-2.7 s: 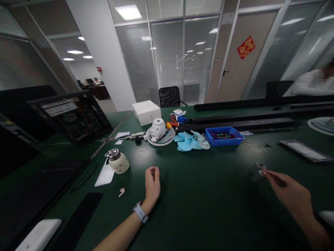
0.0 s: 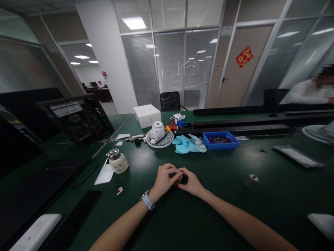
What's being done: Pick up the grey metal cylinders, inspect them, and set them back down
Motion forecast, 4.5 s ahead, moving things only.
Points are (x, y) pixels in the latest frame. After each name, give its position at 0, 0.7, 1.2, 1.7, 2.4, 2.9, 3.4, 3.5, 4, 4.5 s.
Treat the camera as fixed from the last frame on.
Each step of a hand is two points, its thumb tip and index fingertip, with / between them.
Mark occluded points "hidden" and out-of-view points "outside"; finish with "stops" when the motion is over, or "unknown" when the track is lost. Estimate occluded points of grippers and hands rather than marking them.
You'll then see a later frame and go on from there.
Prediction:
grey metal cylinder: (180, 178) (201, 164) (243, 165) (241, 165) stops
tiny metal insert: hidden (162, 179) (162, 179) (162, 179) (245, 159) (242, 160) (242, 160) (242, 161) hidden hidden
left hand: (181, 173)/(181, 173) (160, 175)/(161, 168) (158, 173)/(160, 168) (147, 171)/(150, 171) (151, 171)/(153, 170) (151, 171)/(153, 171) (152, 171)/(154, 171) (152, 172)/(154, 171) (153, 175)/(155, 177) (152, 177)/(153, 181)
right hand: (176, 185)/(176, 173) (198, 167)/(199, 161) (238, 165)/(241, 161) (161, 182)/(161, 174) (250, 160)/(246, 157) (244, 160)/(241, 158) (242, 161)/(241, 160) (243, 161)/(242, 161) (204, 199)/(195, 191) unknown

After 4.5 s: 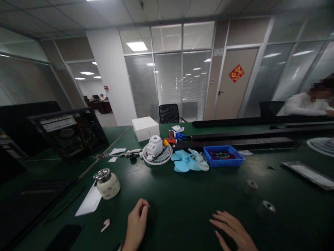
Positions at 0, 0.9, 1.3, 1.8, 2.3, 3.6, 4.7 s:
grey metal cylinder: (266, 209) (266, 209) (266, 209) (250, 204) (187, 204) (188, 207) (257, 203)
left hand: (147, 204)/(148, 209) (150, 205)/(150, 211) (150, 206)/(150, 212) (151, 205)/(151, 211) (184, 213)/(184, 201) (160, 198)/(162, 192) (152, 195)/(149, 208)

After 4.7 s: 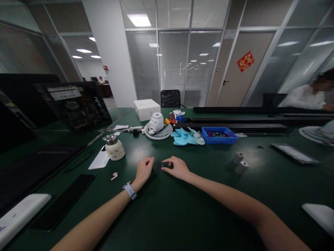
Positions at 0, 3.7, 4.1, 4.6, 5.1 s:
grey metal cylinder: (238, 158) (239, 156) (214, 150) (179, 165) (179, 165)
left hand: (153, 157)/(151, 167) (167, 169)/(161, 162) (165, 162)/(163, 160) (180, 164)/(180, 160) (176, 158)/(176, 157)
right hand: (162, 169)/(162, 163) (240, 159)/(238, 153) (215, 154)/(215, 146) (179, 170)/(178, 160) (178, 171)/(178, 162)

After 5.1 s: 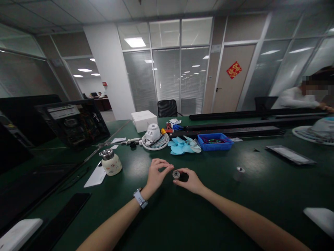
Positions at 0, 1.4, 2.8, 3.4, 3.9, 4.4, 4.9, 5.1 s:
grey metal cylinder: (176, 176) (231, 163) stops
grey metal cylinder: (239, 174) (239, 174) (239, 174) (239, 174) (216, 174) (172, 177) stops
tiny metal insert: (173, 167) (162, 178) (231, 158) hidden hidden hidden hidden hidden
left hand: (173, 169)/(172, 168) (151, 169)/(154, 175) (149, 164)/(154, 174) (149, 163)/(154, 174) (151, 164)/(154, 174) (170, 174)/(171, 170) (159, 175)/(160, 172) (158, 177)/(158, 173)
right hand: (175, 182)/(175, 173) (221, 155)/(224, 149) (232, 159)/(232, 158) (239, 157)/(239, 156) (212, 178)/(216, 172) (169, 184)/(171, 175) stops

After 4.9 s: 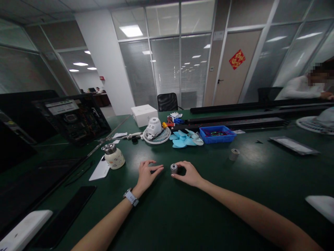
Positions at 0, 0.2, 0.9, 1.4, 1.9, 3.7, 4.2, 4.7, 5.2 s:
grey metal cylinder: (234, 155) (234, 155) (234, 155) (234, 155) (234, 155) hidden (197, 155) (173, 165) (174, 167)
grey metal cylinder: (174, 169) (174, 169) (239, 162) stops
tiny metal insert: (163, 167) (163, 170) (161, 171) (161, 171) (232, 153) hidden hidden hidden hidden
left hand: (162, 167)/(163, 165) (161, 169)/(161, 166) (148, 164)/(155, 165) (149, 165)/(155, 167) (151, 164)/(157, 168) (151, 164)/(156, 168) (151, 164)/(156, 168) (169, 168)/(168, 161) (174, 161)/(173, 161)
right hand: (173, 176)/(174, 167) (172, 175)/(172, 166) (234, 163)/(243, 151) (160, 173)/(160, 169) (232, 153)/(233, 153) unknown

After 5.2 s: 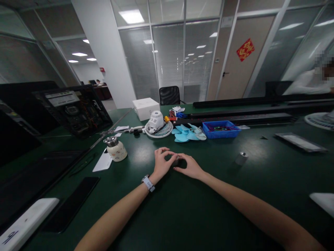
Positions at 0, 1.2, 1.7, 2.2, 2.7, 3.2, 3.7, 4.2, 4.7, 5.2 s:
grey metal cylinder: (176, 161) (238, 138) (238, 147) stops
grey metal cylinder: (242, 158) (242, 158) (242, 158) (242, 158) (242, 158) (242, 158) (242, 158) (242, 158) (242, 158) (221, 156)
tiny metal insert: hidden (162, 161) (162, 161) (162, 161) (162, 161) (161, 161) (241, 141) (240, 142) hidden hidden
left hand: (176, 155)/(175, 155) (157, 154)/(158, 158) (167, 162)/(170, 158) (166, 161)/(166, 161) (154, 152)/(156, 153) (149, 150)/(153, 154) (152, 150)/(156, 155) (152, 150)/(155, 155) stops
right hand: (175, 169)/(175, 155) (233, 140)/(235, 136) (237, 149)/(234, 143) unknown

